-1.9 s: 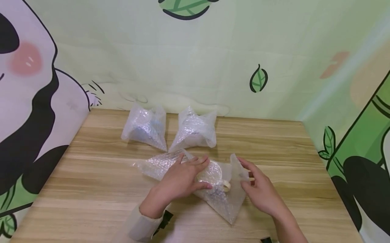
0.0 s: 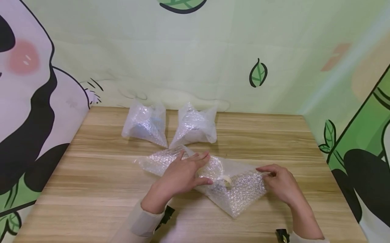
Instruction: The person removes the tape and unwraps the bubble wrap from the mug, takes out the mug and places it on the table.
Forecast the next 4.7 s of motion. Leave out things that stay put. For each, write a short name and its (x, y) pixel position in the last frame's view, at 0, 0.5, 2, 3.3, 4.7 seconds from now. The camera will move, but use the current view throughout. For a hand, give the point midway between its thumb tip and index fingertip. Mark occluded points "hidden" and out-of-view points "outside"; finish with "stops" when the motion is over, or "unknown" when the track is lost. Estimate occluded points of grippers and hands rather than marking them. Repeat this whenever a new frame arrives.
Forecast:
right hand: (253, 168) (249, 169) (238, 184) (238, 178) (229, 177)

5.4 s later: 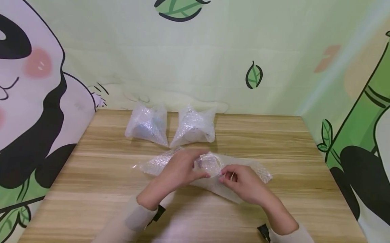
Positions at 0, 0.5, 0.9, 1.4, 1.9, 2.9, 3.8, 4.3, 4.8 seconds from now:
clear bubble wrap sheet: (208, 178) (208, 180) (208, 183) (207, 186) (206, 188) stops
left hand: (206, 160) (201, 180) (200, 179) (190, 181) (190, 190) (190, 199) (189, 200) (188, 200) (187, 192)
right hand: (216, 176) (213, 187) (210, 193) (208, 198) (209, 196) (208, 199) (207, 199) (209, 200) (216, 199)

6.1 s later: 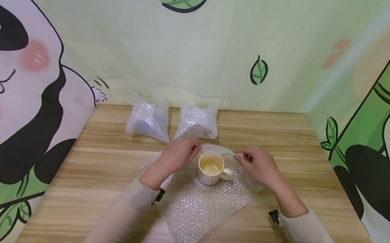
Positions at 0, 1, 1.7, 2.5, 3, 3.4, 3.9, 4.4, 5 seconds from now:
left hand: (200, 145) (193, 149) (194, 183) unknown
right hand: (229, 152) (225, 153) (221, 161) (219, 165) (218, 163) (217, 162) (217, 163) (218, 166) (223, 175)

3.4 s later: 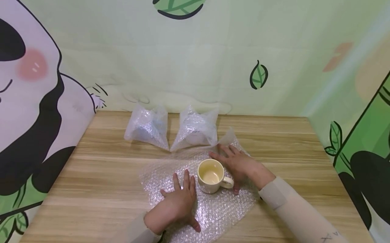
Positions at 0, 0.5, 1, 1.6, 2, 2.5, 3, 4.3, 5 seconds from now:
cream yellow mug: (211, 175) (211, 175) (211, 177) (212, 182) stops
right hand: (218, 169) (217, 169) (219, 172) (223, 182) (223, 185) (228, 184) (228, 181) (229, 184) (220, 194)

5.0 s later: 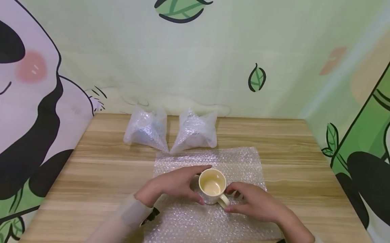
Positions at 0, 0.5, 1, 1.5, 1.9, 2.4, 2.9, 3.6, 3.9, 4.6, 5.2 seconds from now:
cream yellow mug: (213, 186) (212, 186) (212, 185) (213, 181) (216, 174) (231, 152) (243, 138) (247, 123) (244, 121) (241, 123) (241, 123)
left hand: (205, 180) (209, 185) (210, 184) (211, 181) (215, 172) (228, 151) (239, 139) (242, 122) (239, 120) (236, 122) (233, 119)
right hand: (220, 196) (218, 203) (217, 202) (218, 198) (224, 188) (240, 159) (251, 139) (254, 123) (250, 122) stops

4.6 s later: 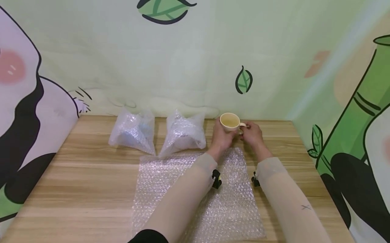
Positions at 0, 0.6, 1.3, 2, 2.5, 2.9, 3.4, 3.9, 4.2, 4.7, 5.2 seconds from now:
bubble-wrapped whitish bundle: (184, 134) (184, 134) (184, 134) (184, 134) (185, 133) (185, 133) (186, 132) (187, 126) (188, 128) (189, 141) (191, 157)
left hand: (225, 124) (221, 121) (223, 116) (190, 118) (173, 123) (175, 125) (176, 125) (172, 119) (174, 121) (177, 134) (177, 148)
right hand: (236, 126) (237, 125) (234, 124) (209, 128) (201, 127) (197, 128) (198, 129) (200, 125) (200, 127) (201, 139) (204, 153)

